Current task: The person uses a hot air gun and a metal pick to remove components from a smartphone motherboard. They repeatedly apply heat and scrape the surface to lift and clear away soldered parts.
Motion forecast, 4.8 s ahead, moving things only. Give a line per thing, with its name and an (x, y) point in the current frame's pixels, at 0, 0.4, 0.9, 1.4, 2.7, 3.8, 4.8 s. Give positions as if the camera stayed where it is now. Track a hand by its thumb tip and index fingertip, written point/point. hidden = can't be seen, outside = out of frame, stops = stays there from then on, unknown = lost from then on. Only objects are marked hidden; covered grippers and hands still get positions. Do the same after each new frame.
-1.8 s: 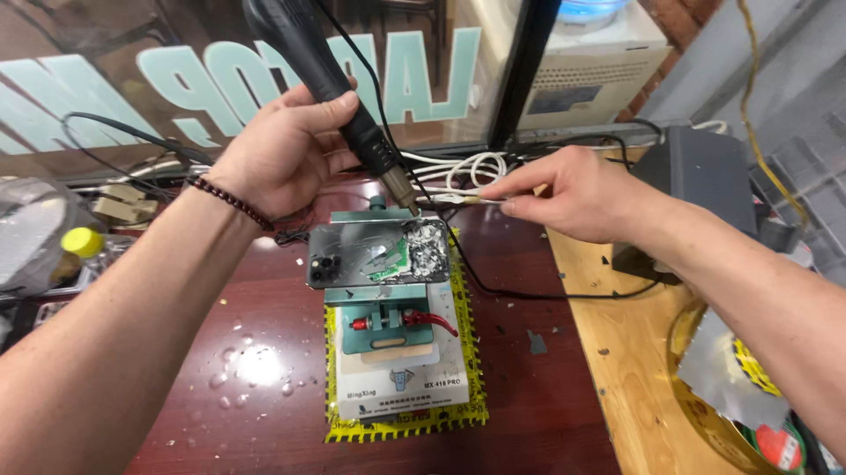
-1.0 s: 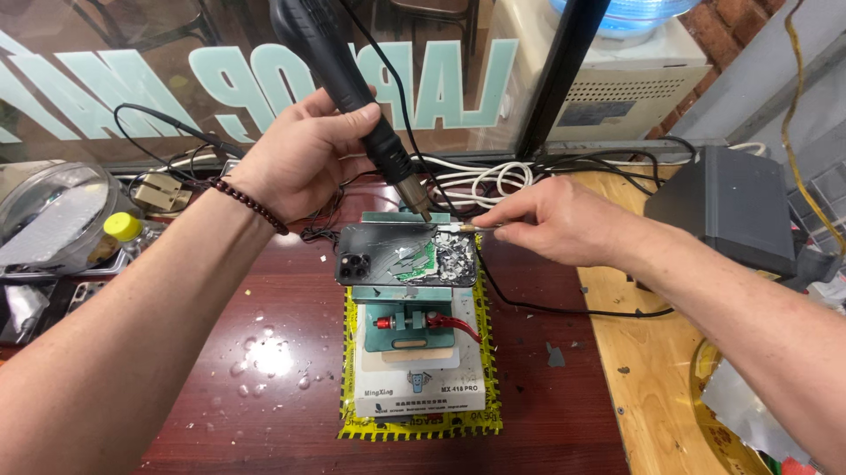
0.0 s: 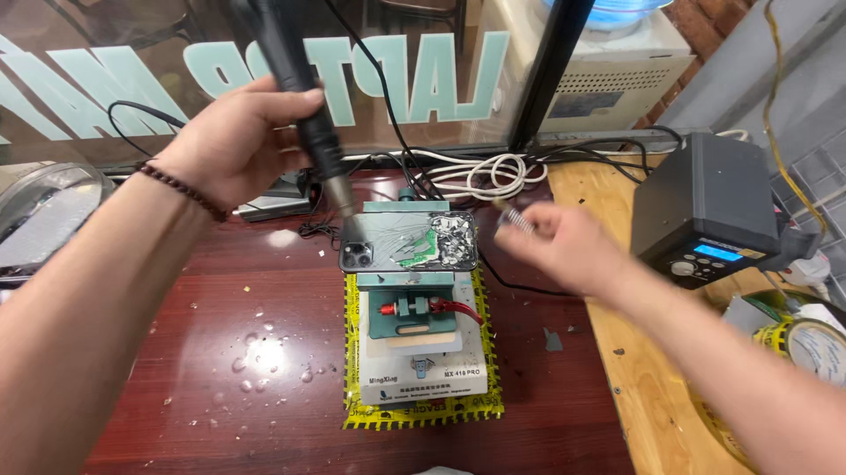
black hot air gun: (305, 103) (269, 151) (284, 170) (300, 172) (321, 215) (431, 96) (426, 96)
thin metal pick: (516, 219) (506, 264) (476, 191) (470, 272) (511, 274) (468, 298) (469, 275)
left hand: (320, 96)/(317, 96) (283, 174)/(289, 163) (295, 195)/(300, 187) (309, 194)/(316, 185) (321, 231)/(332, 224) (442, 99)/(452, 102) (443, 112)/(450, 109)
right hand: (504, 237)/(515, 242) (483, 288)/(501, 295) (475, 203)/(502, 229) (464, 289)/(477, 296) (488, 302)/(505, 309) (474, 322)/(477, 294) (476, 308)/(478, 286)

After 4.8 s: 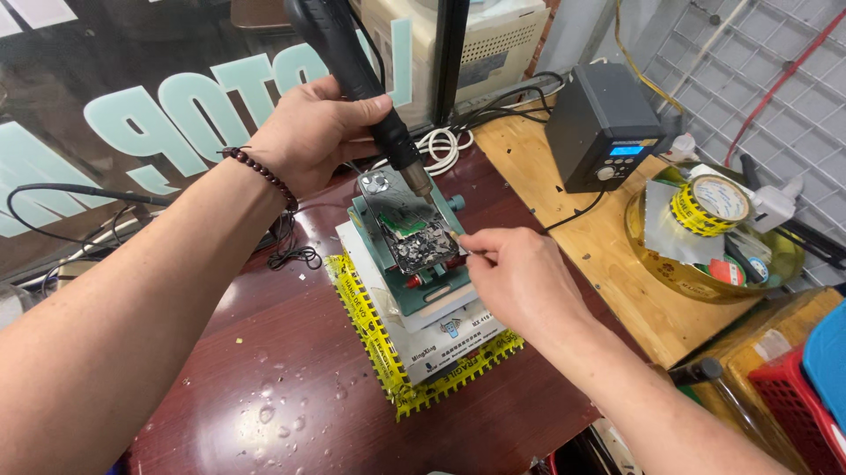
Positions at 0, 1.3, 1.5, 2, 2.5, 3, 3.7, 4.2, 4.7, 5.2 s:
black hot air gun: (366, 90) (256, 194) (254, 194) (255, 202) (262, 208) stops
thin metal pick: (457, 237) (421, 134) (385, 153) (435, 151) (466, 196) (453, 206) (445, 220) (444, 238) (466, 229) (452, 208)
smartphone with shattered back: (408, 218) (408, 218) (416, 218) (423, 228) stops
left hand: (388, 99)/(390, 96) (273, 214)/(272, 208) (269, 216)/(271, 210) (270, 225)/(268, 219) (276, 231)/(274, 226) stops
right hand: (476, 261)/(467, 245) (413, 150)/(429, 159) (380, 168)/(401, 166) (426, 193)/(435, 185) (464, 223)/(463, 212) (455, 229)/(452, 219) (453, 237)/(447, 226) (449, 261)/(443, 245) (457, 255)/(460, 242) (455, 228)/(461, 228)

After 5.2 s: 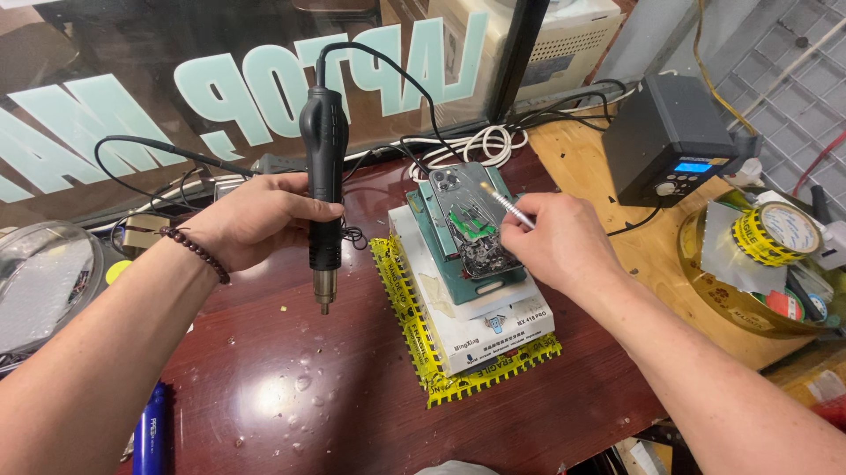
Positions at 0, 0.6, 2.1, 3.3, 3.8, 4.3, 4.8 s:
black hot air gun: (325, 187) (324, 187) (439, 86) (440, 82) (441, 88) (442, 85) (426, 77)
thin metal pick: (506, 205) (495, 206) (517, 250) (522, 243) (514, 241) stops
left hand: (337, 209)/(332, 204) (337, 209)/(334, 203) (457, 97)/(453, 99) (454, 84)/(455, 85) (461, 103)/(466, 95) (460, 98)/(462, 96) (441, 85)/(447, 85)
right hand: (508, 226)/(512, 226) (496, 230)/(507, 229) (534, 276)/(525, 258) (535, 266)/(528, 250) (534, 260)/(523, 245) (516, 260)/(507, 242) (520, 259)/(507, 242)

